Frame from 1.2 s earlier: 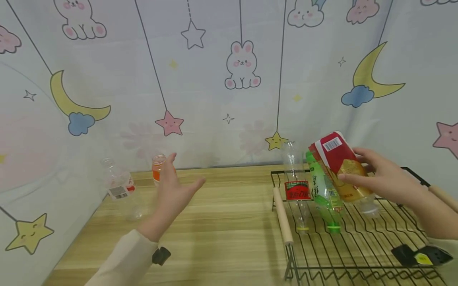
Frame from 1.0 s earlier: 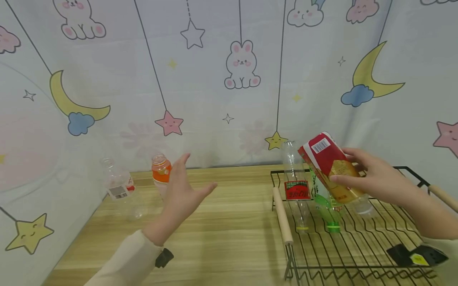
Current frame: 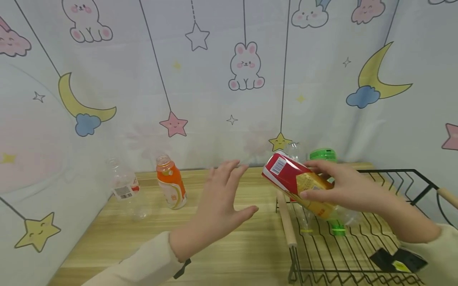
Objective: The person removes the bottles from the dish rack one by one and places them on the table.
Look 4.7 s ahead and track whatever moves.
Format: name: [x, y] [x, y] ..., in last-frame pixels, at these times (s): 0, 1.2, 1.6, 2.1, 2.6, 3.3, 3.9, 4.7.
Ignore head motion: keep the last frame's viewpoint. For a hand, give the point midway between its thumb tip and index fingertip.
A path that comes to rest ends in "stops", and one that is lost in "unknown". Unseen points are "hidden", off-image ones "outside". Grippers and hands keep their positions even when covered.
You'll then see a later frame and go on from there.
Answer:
red and yellow labeled iced tea bottle: [306, 186] [295, 199] [292, 202] [287, 204] [284, 205] [283, 203] [268, 195] [249, 171]
left hand: [248, 186] [267, 196] [272, 201] [274, 206] [274, 209] [273, 206] [261, 195] [239, 172]
right hand: [296, 177] [278, 192] [275, 193] [270, 197] [268, 199] [267, 196] [280, 182] [318, 160]

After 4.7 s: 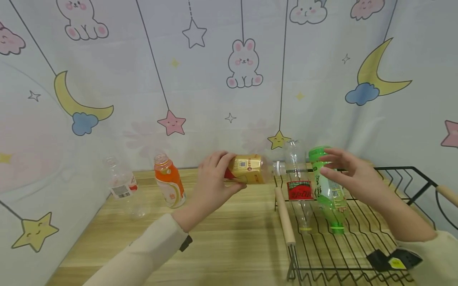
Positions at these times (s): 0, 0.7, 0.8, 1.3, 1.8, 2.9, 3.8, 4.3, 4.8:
red and yellow labeled iced tea bottle: [247, 169] [234, 158] [232, 157] [227, 156] [219, 156] [209, 165] [204, 169] [204, 171] [204, 173]
left hand: [237, 171] [227, 162] [226, 161] [220, 161] [214, 160] [205, 165] [201, 170] stops
right hand: [317, 159] [329, 159] [330, 159] [330, 163] [328, 166] [326, 175] [325, 180] [324, 182] [325, 183]

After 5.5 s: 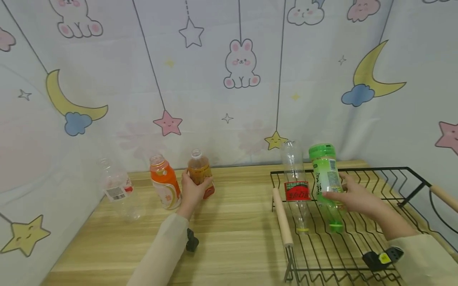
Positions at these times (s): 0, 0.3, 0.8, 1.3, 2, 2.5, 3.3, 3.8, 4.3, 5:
green plastic tea bottle: [328, 186] [332, 180] [333, 171] [321, 171] [299, 190] [288, 202] [277, 219] [273, 225] [271, 228] [246, 209]
left hand: [197, 172] [196, 170] [195, 169] [210, 175] [237, 190] [250, 200] [262, 217] [263, 223] [263, 225] [238, 208]
right hand: [325, 181] [328, 176] [330, 167] [321, 167] [298, 184] [283, 197] [269, 209] [265, 216] [264, 218] [273, 188]

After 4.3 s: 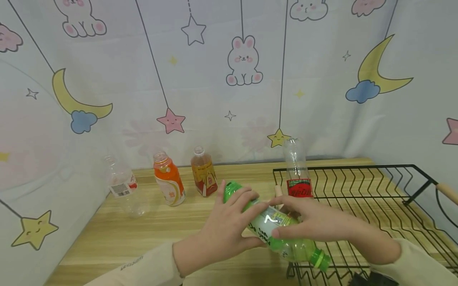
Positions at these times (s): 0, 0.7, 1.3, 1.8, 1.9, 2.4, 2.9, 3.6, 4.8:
green plastic tea bottle: [272, 225] [248, 206] [207, 192] [173, 183] [166, 183] [143, 188] [142, 194] [144, 199] [143, 200]
left hand: [264, 222] [239, 205] [203, 193] [170, 187] [164, 187] [141, 188] [140, 193] [141, 198] [139, 200]
right hand: [265, 215] [274, 186] [296, 163] [301, 161] [301, 162] [299, 169] [297, 173] [296, 177] [298, 178]

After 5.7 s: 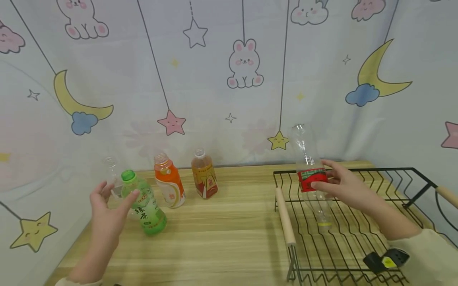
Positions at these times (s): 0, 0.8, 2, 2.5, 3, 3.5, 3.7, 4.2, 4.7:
clear cola bottle with red label: [312, 178] [304, 182] [280, 210] [273, 221] [268, 228] [266, 232] [265, 232] [263, 228] [236, 202]
left hand: [118, 184] [158, 178] [222, 201] [242, 211] [253, 223] [254, 226] [254, 228] [253, 223] [228, 202]
right hand: [310, 169] [300, 172] [274, 200] [266, 213] [263, 218] [260, 221] [260, 221] [261, 216] [282, 191]

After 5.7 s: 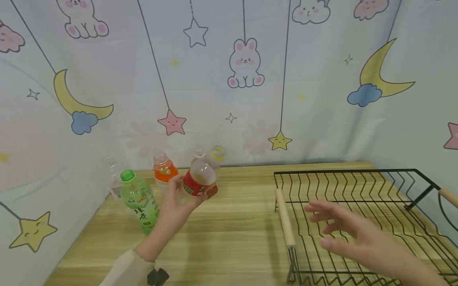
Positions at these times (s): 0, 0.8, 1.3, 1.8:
clear cola bottle with red label: [197, 180] [187, 183] [184, 185] hidden
left hand: [193, 185] [186, 184] [184, 185] unknown
right hand: [307, 219] [315, 255] [313, 268] unknown

